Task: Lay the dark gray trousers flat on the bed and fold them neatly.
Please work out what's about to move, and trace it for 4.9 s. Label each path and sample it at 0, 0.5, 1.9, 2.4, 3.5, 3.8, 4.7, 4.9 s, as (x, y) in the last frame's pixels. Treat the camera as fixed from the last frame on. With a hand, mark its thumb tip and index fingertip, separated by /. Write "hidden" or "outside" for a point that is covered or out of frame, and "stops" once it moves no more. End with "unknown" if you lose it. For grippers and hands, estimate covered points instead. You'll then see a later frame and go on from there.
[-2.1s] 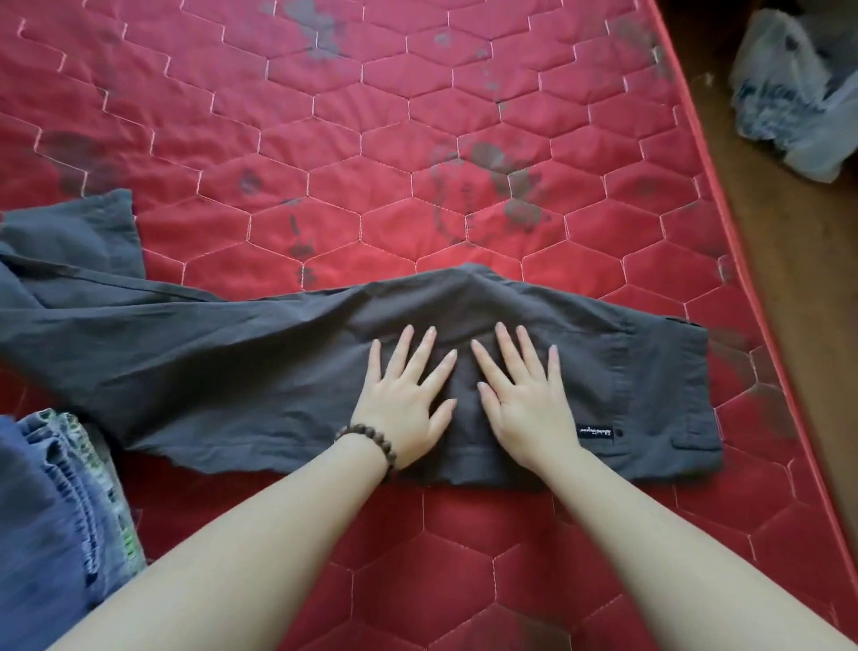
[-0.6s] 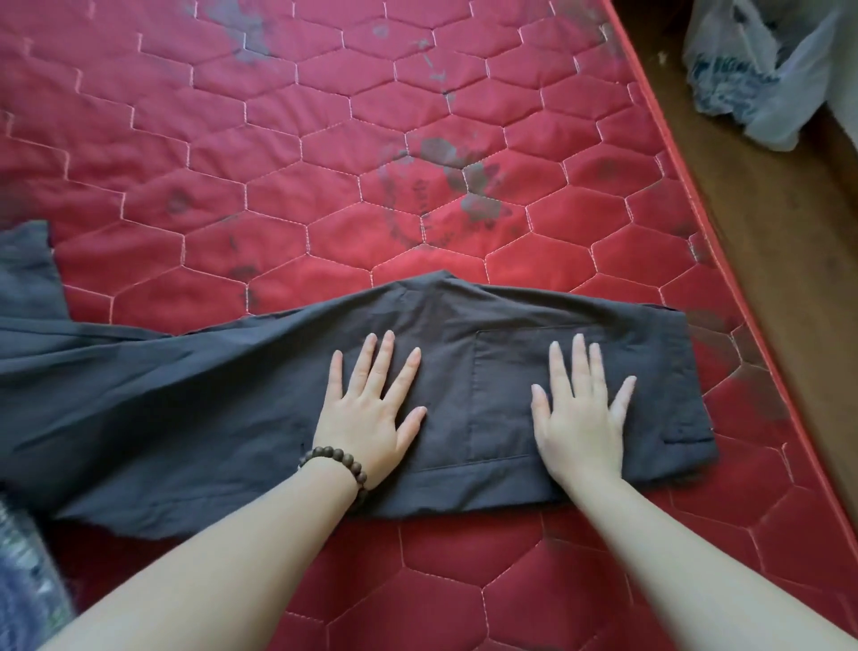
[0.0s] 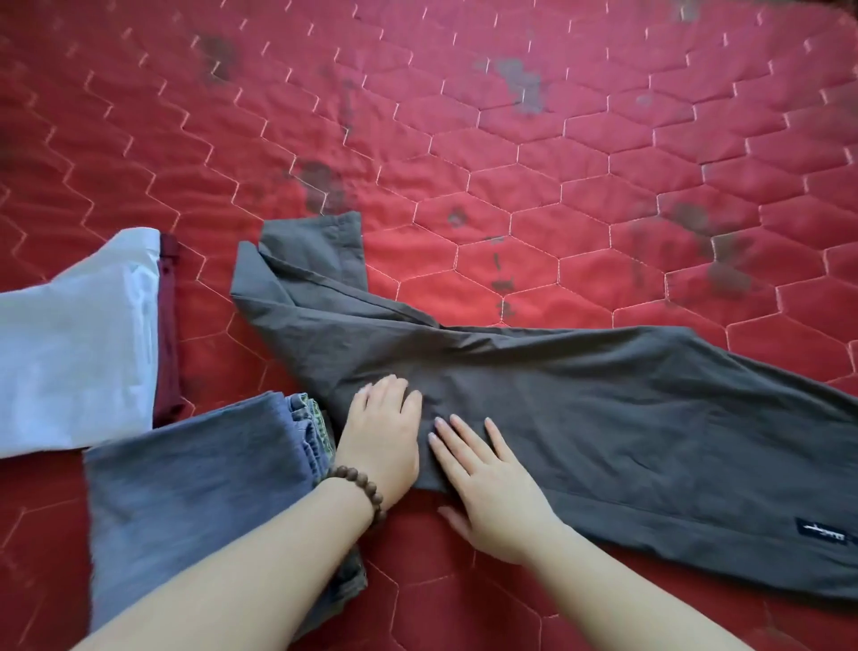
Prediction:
dark gray trousers: (550, 416) (554, 402) (466, 386) (511, 395) (491, 386) (494, 385) (464, 377) (450, 380)
left hand: (411, 432)/(417, 383) (401, 388)/(411, 387) (257, 344)/(268, 320) (264, 290)/(261, 259) (275, 334)/(247, 292) (326, 296)/(297, 250) (187, 316)/(200, 301) (130, 265)/(155, 258)
right hand: (445, 513)/(441, 437) (495, 441)/(490, 417) (302, 340)/(315, 339) (534, 279)/(581, 244) (478, 286)/(472, 240) (403, 293)/(405, 286) (334, 359)/(344, 311) (282, 375)/(288, 331)

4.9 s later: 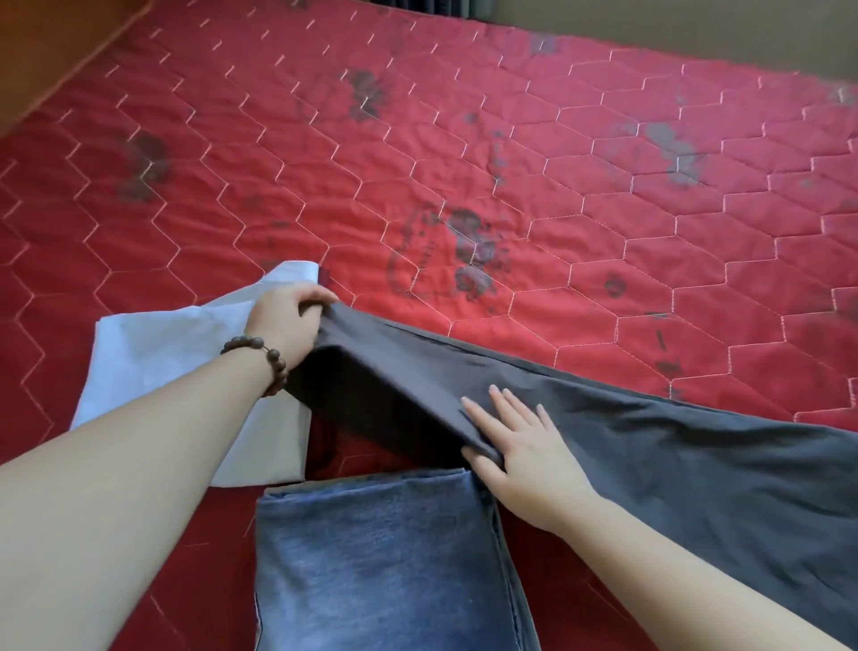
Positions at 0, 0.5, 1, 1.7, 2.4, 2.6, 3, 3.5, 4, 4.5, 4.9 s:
dark gray trousers: (623, 470) (582, 454) (574, 452) (606, 462) (671, 493) (820, 562) outside outside outside outside outside
left hand: (314, 307)/(338, 302) (297, 312)/(312, 295) (314, 347)/(298, 362) (305, 287)/(283, 314) (384, 229)/(370, 250) (543, 210)/(535, 230) (726, 560)/(696, 427) (767, 618)/(794, 557) (744, 580)/(816, 550) outside/(851, 595) outside
right hand: (464, 446)/(462, 395) (470, 437)/(482, 386) (462, 434)/(473, 384) (578, 431)/(601, 391) (372, 376)/(445, 284) (464, 277)/(510, 214) outside outside outside outside outside

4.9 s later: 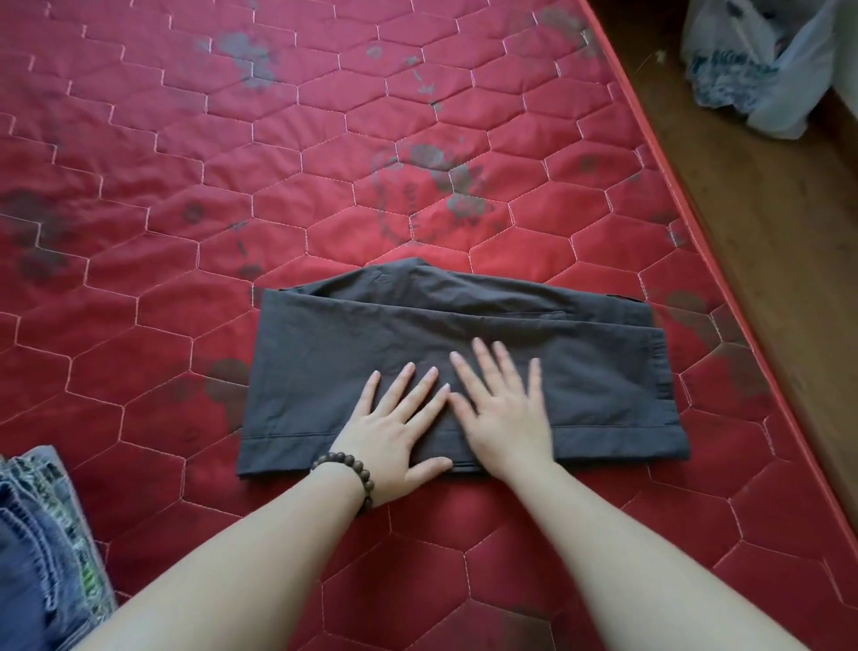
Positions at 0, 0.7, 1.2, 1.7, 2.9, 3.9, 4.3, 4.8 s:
dark gray trousers: (456, 376) (456, 376) (456, 376) (450, 375) (548, 380) (574, 373) (394, 454) (351, 467)
left hand: (447, 451)/(444, 384) (377, 331)/(365, 285) (403, 406)/(387, 351) (305, 424)/(289, 395) (534, 426)/(519, 368) (498, 366)/(489, 331) (297, 475)/(289, 438) (329, 441)/(310, 391)
right hand: (458, 393)/(460, 352) (438, 351)/(443, 309) (539, 385)/(565, 342) (436, 411)/(440, 363) (637, 380)/(634, 385) (644, 349)/(664, 360) (467, 404)/(479, 406) (338, 442)/(335, 391)

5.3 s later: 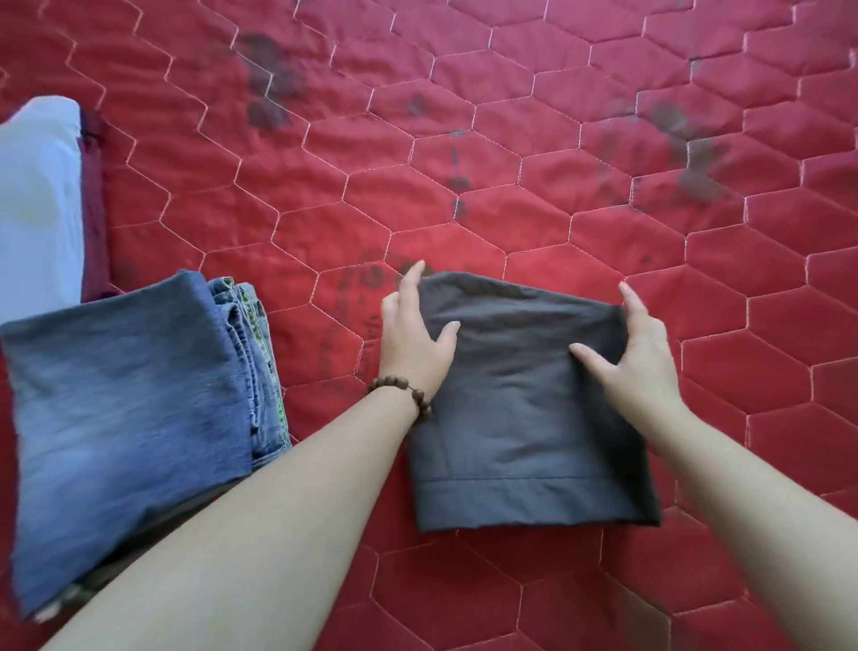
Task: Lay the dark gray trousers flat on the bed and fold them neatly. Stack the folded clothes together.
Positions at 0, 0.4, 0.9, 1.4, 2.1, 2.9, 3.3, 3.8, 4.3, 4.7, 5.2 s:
dark gray trousers: (530, 403) (514, 385) (465, 295) (510, 483) stops
folded blue jeans bundle: (141, 416) (141, 416) (141, 416) (141, 416) (141, 416) (141, 412) (138, 432) (414, 340) (472, 360) stops
left hand: (454, 322)/(423, 264) (436, 306)/(428, 286) (316, 367)/(352, 333) (409, 414)/(406, 361) (446, 412)/(443, 353) (86, 441)/(49, 396) (64, 451)/(47, 400) (328, 347)/(310, 283) (392, 364)/(370, 296) (377, 310)/(360, 264) (439, 314)/(433, 256)
right hand: (572, 346)/(621, 287) (592, 335)/(589, 318) (617, 350)/(592, 302) (509, 417)/(506, 385) (484, 377)/(507, 329) (198, 389)/(278, 378) (207, 405)/(250, 395) (511, 317)/(527, 321) (544, 347)/(557, 340) (545, 291)/(570, 247) (489, 304)/(496, 254)

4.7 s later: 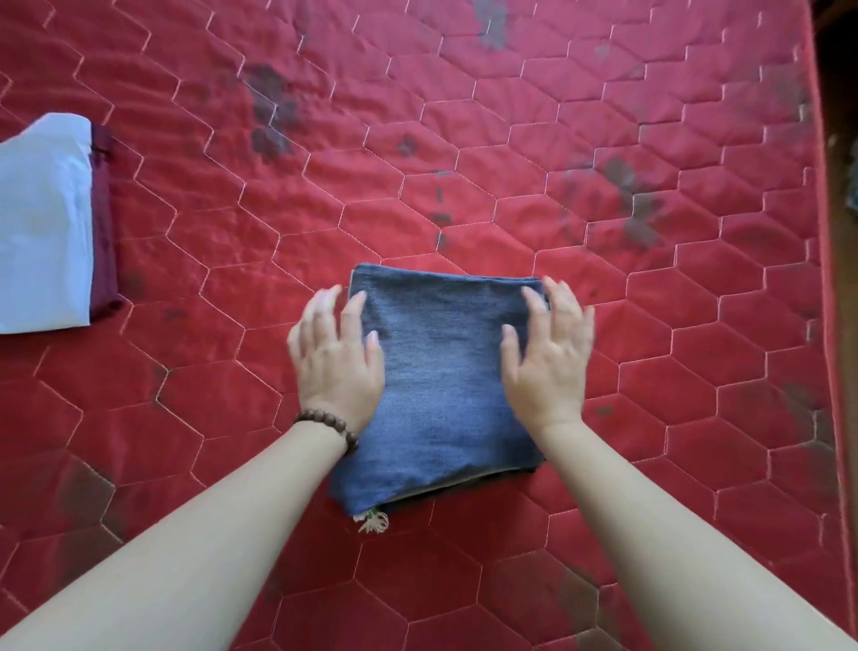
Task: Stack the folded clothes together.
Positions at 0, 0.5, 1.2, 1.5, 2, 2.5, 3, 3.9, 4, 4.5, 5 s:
dark gray trousers: (483, 483) (483, 483) (483, 483) (483, 483) (330, 514) (74, 519) (61, 565) hidden hidden hidden hidden
folded blue jeans bundle: (440, 383) (440, 383) (440, 383) (440, 383) (321, 401) (65, 410) (53, 454) (49, 416) stops
folded white and maroon clothes: (47, 228) (47, 228) (47, 228) (47, 228) (47, 228) (47, 228) (47, 228) (47, 228) (44, 239) (41, 242) (39, 245)
left hand: (372, 333)/(359, 293) (422, 335)/(418, 284) (441, 394)/(430, 335) (403, 365)/(374, 313) (275, 392)/(237, 341) (15, 405)/outside outside outside outside outside outside
right hand: (510, 324)/(531, 289) (464, 328)/(471, 285) (462, 382)/(466, 332) (498, 356)/(556, 316) (378, 381)/(432, 335) (142, 378)/(199, 324) (125, 420)/(197, 361) (34, 245)/(60, 243) (26, 255)/(64, 261) (58, 244)/(72, 250) (30, 212)/(59, 215)

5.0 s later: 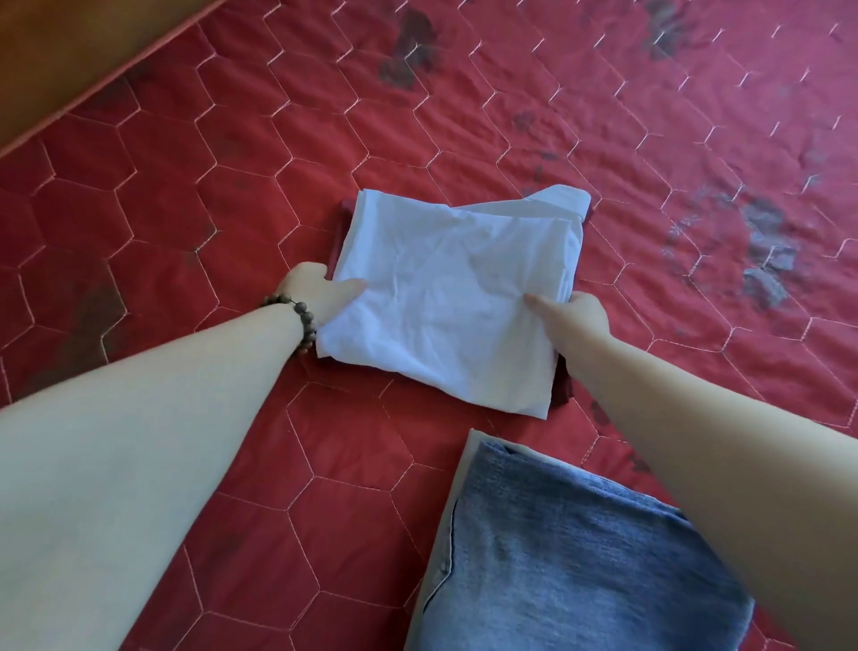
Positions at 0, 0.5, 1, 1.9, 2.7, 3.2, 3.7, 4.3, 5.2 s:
folded blue jeans bundle: (576, 564) (576, 564) (576, 564) (576, 564) (576, 564) (576, 564) (576, 564) (531, 485) (384, 615)
folded white and maroon clothes: (453, 298) (479, 319) (642, 565) outside outside outside outside outside outside
left hand: (362, 280)/(336, 299) (383, 296)/(389, 252) (487, 562)/(484, 480) outside (457, 587)/(417, 567) outside/(545, 574) (548, 637)/(546, 548) (537, 643)/(501, 536) outside
right hand: (528, 295)/(537, 300) (584, 314)/(581, 266) outside outside outside outside/(729, 623) outside/(700, 593) outside/(788, 623) outside

